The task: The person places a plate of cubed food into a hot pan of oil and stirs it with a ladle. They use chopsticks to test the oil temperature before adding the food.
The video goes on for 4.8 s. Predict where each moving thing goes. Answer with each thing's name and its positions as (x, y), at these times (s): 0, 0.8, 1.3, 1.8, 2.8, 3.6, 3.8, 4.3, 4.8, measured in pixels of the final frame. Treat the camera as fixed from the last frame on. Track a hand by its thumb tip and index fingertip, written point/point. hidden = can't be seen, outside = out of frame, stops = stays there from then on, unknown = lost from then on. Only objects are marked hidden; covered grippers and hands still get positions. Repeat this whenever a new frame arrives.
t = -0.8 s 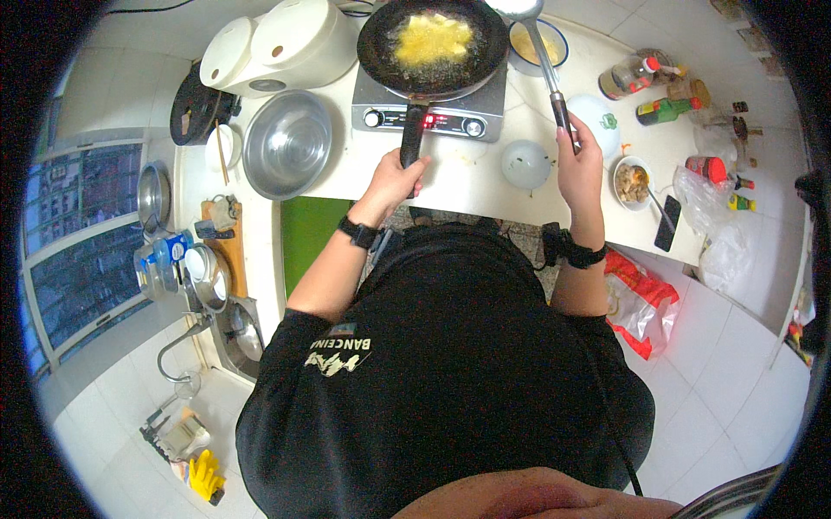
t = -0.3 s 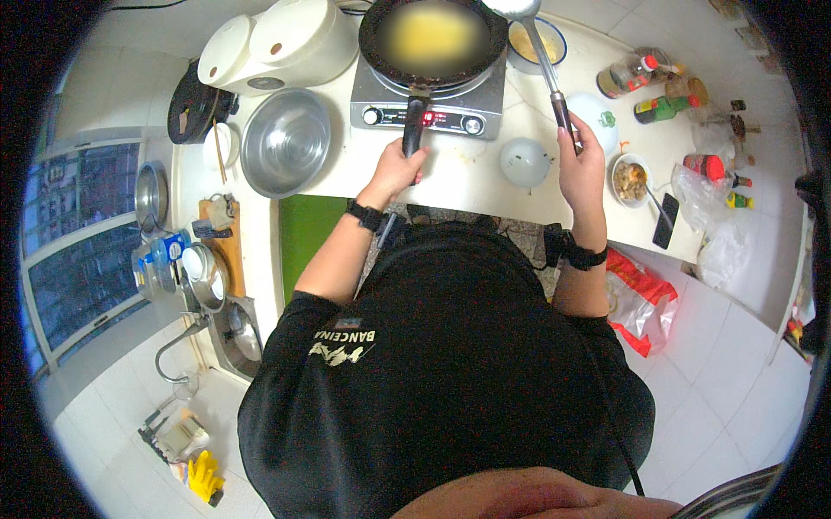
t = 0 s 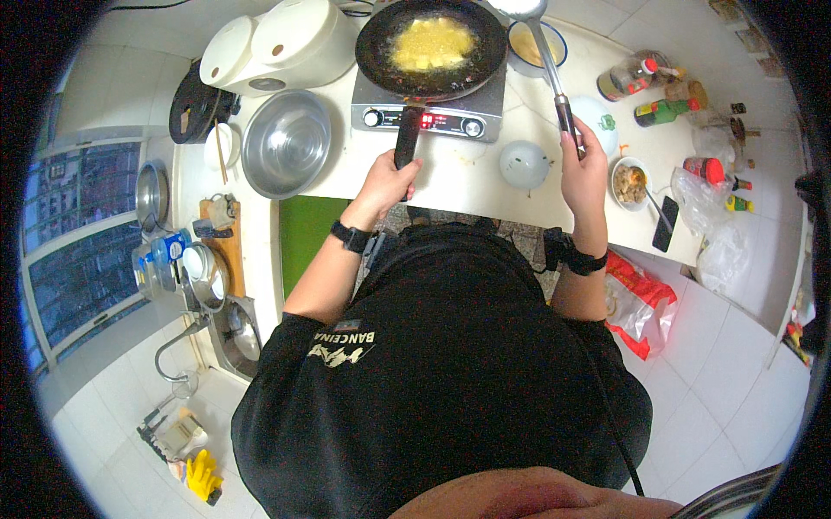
metal ladle with dark handle: (548, 62) (543, 62) (541, 59) (540, 59) (535, 52) (536, 63) (539, 65) (545, 70) (549, 71)
left hand: (422, 161)/(414, 167) (434, 149)/(428, 156) (429, 154)/(420, 162) (420, 158)/(410, 166) (429, 149)/(421, 154) (416, 158)/(407, 167) (430, 145)/(423, 151) (425, 150)/(416, 156) (418, 157)/(410, 164)

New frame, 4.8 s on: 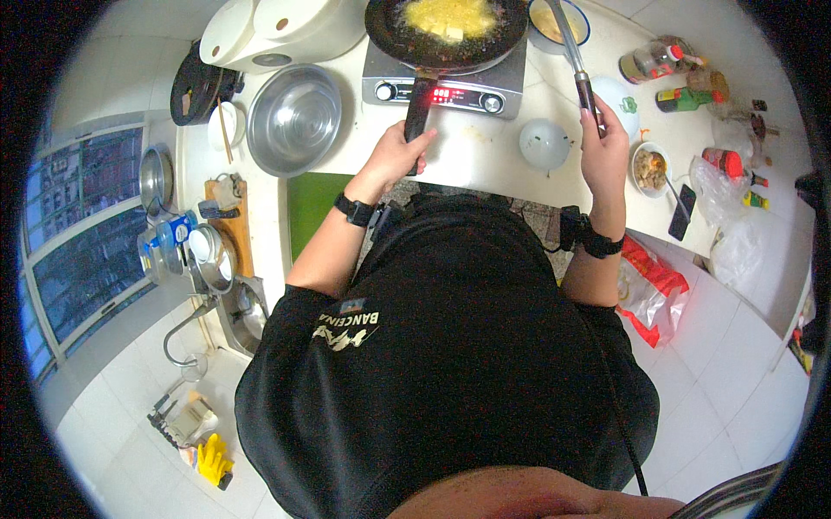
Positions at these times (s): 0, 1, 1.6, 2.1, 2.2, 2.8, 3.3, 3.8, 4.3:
black wok with handle: (447, 25) (447, 30) (447, 20) (447, 13) (446, 13) (451, 9) (450, 13) (448, 17) (447, 21)
metal ladle with dark handle: (574, 49) (562, 52) (567, 49) (548, 42) (546, 40) (565, 49) (534, 41) (546, 43) (557, 43)
left hand: (434, 133)/(425, 140) (439, 126)/(429, 135) (438, 123)/(427, 130) (444, 118)/(437, 122) (438, 124)/(430, 130) (439, 121)/(430, 128) (444, 119)/(437, 123) (440, 121)/(431, 127) (437, 128)/(427, 132)
right hand: (582, 112)/(589, 99) (575, 111)/(581, 97) (581, 118)/(588, 107) (572, 108)/(576, 99) (572, 108)/(573, 99) (581, 106)/(564, 100) (558, 104)/(567, 89) (564, 103)/(574, 88) (572, 105)/(582, 93)

